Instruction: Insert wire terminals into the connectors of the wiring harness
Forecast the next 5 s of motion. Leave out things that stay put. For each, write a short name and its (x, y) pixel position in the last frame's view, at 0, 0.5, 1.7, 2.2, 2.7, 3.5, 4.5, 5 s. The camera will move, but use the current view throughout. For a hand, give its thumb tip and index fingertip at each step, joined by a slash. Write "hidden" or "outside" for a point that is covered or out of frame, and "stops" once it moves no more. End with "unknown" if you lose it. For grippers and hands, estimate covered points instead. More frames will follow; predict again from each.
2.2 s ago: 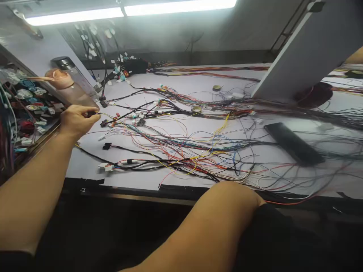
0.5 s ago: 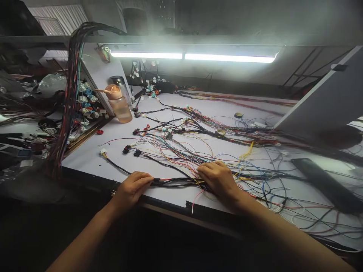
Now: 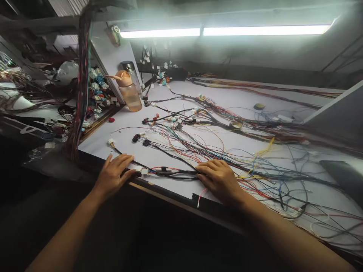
black-taped wire bundle with white connectors: (180, 174) (178, 176) (185, 175) (185, 174) (187, 175) (186, 181) (183, 180) (183, 180)
black connector with thin wires: (136, 138) (136, 138) (136, 138) (136, 138) (136, 138) (136, 138) (125, 149) (123, 153)
left hand: (135, 171)/(136, 159) (141, 171)/(147, 160) (181, 182)/(192, 173) unknown
right hand: (199, 175)/(196, 170) (199, 172)/(198, 168) (247, 198)/(246, 192) (283, 212)/(285, 213) (250, 187)/(247, 173) (252, 206)/(245, 195) (250, 201)/(244, 189) (207, 168)/(205, 164)

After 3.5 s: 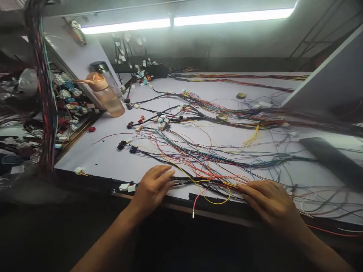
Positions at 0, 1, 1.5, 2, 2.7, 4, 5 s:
black connector with thin wires: (122, 145) (110, 160) (109, 165) (109, 169) (109, 170) (122, 167) (123, 165)
left hand: (168, 180)/(173, 170) (115, 161)/(113, 153) unknown
right hand: (247, 195)/(239, 186) (245, 191)/(238, 180) (200, 166)/(197, 162) (205, 166)/(209, 168) (183, 164)/(186, 163) (200, 156)/(203, 157) (199, 155)/(202, 155)

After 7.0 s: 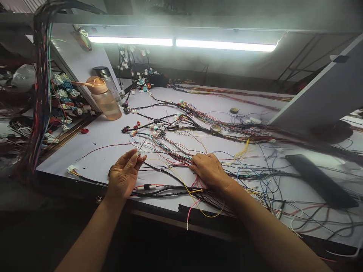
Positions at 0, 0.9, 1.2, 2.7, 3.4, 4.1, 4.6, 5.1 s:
small white connector with thin wires: (138, 153) (114, 159) (111, 161) hidden (113, 145) (85, 169) (80, 184) (61, 178)
left hand: (136, 157)/(135, 151) (102, 157)/(119, 156) (121, 157)/(118, 153) unknown

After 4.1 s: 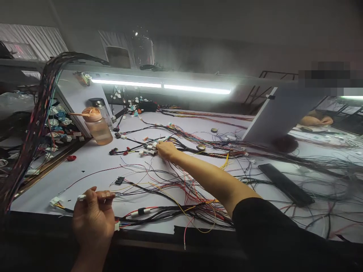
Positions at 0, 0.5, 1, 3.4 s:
small white connector with thin wires: (82, 197) (75, 214) (63, 207) (141, 143)
left hand: (94, 187)/(96, 188) (87, 205)/(89, 204) (82, 195)/(83, 196) (148, 137)/(149, 141)
right hand: (157, 153)/(157, 149) (153, 157)/(150, 158) (153, 162)/(148, 160) (163, 151)/(159, 153)

